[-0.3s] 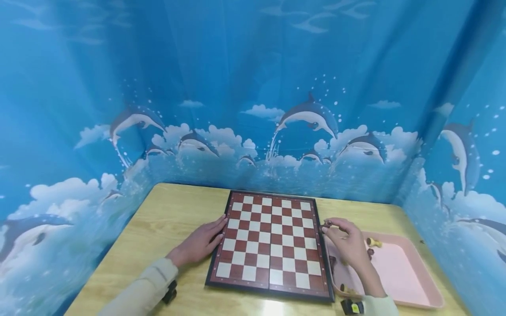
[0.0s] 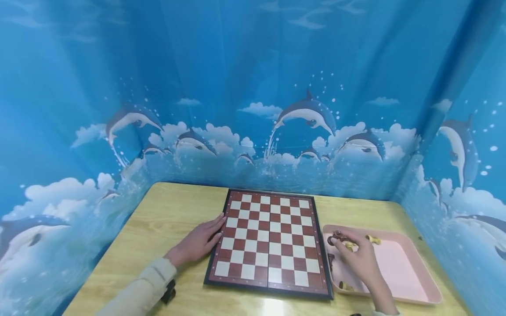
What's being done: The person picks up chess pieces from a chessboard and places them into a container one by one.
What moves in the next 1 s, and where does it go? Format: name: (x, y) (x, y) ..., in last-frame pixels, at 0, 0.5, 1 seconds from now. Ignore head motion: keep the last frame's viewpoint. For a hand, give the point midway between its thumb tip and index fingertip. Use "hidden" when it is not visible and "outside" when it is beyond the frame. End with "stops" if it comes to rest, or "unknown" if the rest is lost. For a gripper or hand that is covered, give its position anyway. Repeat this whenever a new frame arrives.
dark brown chess piece: (333, 240) (340, 244) (349, 243)
right hand: (333, 236) (340, 241) (351, 240)

